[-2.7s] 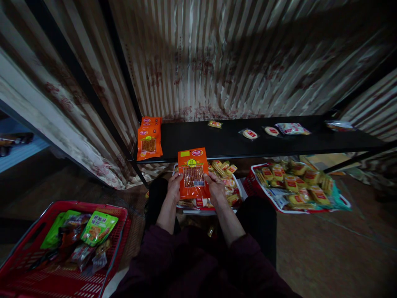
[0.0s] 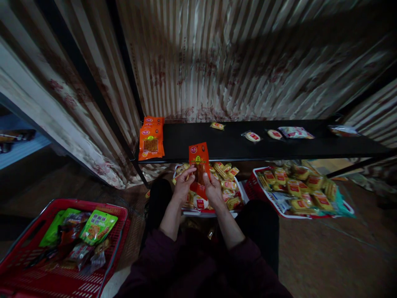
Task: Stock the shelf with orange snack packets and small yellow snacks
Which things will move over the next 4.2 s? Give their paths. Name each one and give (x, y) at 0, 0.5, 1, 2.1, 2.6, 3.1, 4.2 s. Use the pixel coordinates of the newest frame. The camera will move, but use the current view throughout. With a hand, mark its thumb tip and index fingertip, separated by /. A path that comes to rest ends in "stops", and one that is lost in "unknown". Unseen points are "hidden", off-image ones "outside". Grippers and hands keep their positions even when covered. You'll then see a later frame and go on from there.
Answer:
orange snack packet: (200, 169) (196, 167) (183, 164) (155, 146) (152, 145) stops
left hand: (197, 176)/(195, 171) (190, 177)/(190, 169) (176, 170)/(177, 163) (148, 151)/(147, 145) (146, 149)/(146, 144) (153, 149)/(147, 143) (153, 149)/(146, 141)
right hand: (204, 173)/(200, 169) (205, 169)/(201, 169) (190, 164)/(187, 164) (163, 148)/(161, 146) (161, 149)/(159, 146) (161, 147)/(162, 143) (160, 146)/(161, 143)

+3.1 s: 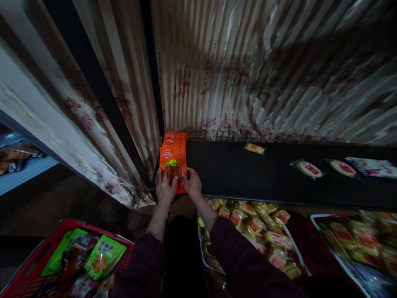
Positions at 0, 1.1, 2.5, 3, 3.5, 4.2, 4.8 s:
left hand: (175, 178)/(168, 168) (174, 177)/(166, 165) (173, 176)/(169, 167) (188, 192)/(191, 181) (213, 230)/(213, 218) (212, 234)/(211, 215) (213, 237)/(214, 219)
right hand: (185, 176)/(185, 169) (183, 173)/(184, 169) (184, 180)/(186, 170) (215, 202)/(211, 193) (240, 233)/(232, 223) (233, 243)/(228, 230) (234, 245)/(228, 231)

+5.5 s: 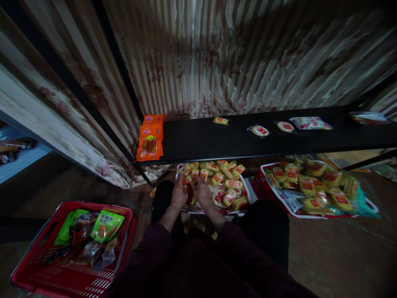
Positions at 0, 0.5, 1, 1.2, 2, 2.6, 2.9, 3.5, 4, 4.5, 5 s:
small yellow snack packet: (188, 180) (189, 176) (189, 174) (188, 175) (189, 176) (190, 175) (192, 175) (193, 169) stops
left hand: (184, 188)/(183, 174) (184, 188)/(185, 175) (185, 187)/(185, 174) (185, 187)/(185, 174) (186, 185)/(185, 173) (187, 183)/(188, 174) (187, 184)/(188, 175) (190, 180)/(191, 171) (192, 176)/(193, 170) stops
right hand: (194, 183)/(193, 176) (192, 179)/(190, 172) (192, 175)/(192, 170) (192, 175)/(190, 169) (192, 171)/(195, 164) (194, 169)/(198, 164) (194, 173)/(198, 165) (194, 174)/(197, 166) (197, 173)/(198, 166) stops

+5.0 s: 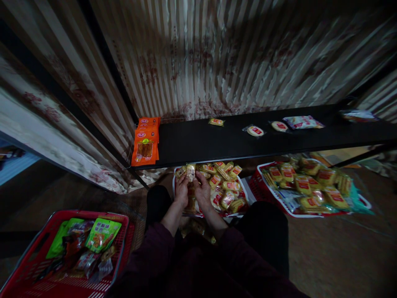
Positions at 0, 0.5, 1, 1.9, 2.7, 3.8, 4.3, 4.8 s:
small yellow snack packet: (190, 172) (188, 172) (190, 170) (197, 170) (190, 156) (176, 137) (172, 128) (169, 123)
left hand: (189, 177)/(189, 174) (188, 177)/(188, 174) (190, 177)/(189, 174) (196, 178)/(195, 173) (187, 167)/(189, 159) (174, 146)/(175, 138) (172, 133)/(173, 129) (169, 127)/(170, 124)
right hand: (195, 179)/(195, 172) (193, 177)/(193, 172) (195, 177)/(193, 174) (202, 177)/(198, 173) (193, 159)/(192, 158) (179, 142)/(179, 138) (175, 133)/(175, 129) (172, 127)/(172, 124)

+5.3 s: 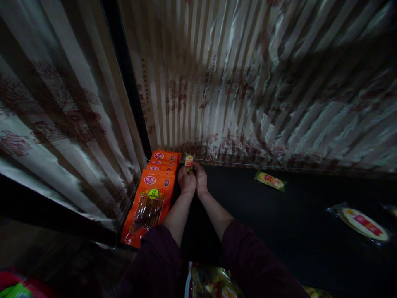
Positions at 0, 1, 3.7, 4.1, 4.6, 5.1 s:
left hand: (188, 172)/(189, 166) (186, 172)/(186, 166) (153, 168)/(153, 162) (153, 168)/(153, 161) (153, 168)/(152, 161) (147, 172)/(147, 166)
right hand: (192, 173)/(191, 164) (189, 174)/(188, 164) (169, 162)/(171, 160) (169, 164)/(172, 161) (170, 161)/(171, 160) (174, 164)/(172, 164)

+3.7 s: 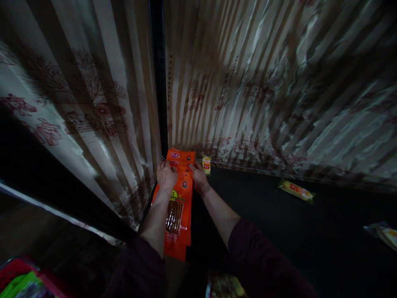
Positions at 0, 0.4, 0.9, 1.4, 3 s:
left hand: (171, 168)/(170, 162) (172, 168)/(170, 161) (171, 168)/(169, 161) (166, 172)/(165, 166) (195, 190)/(182, 173)

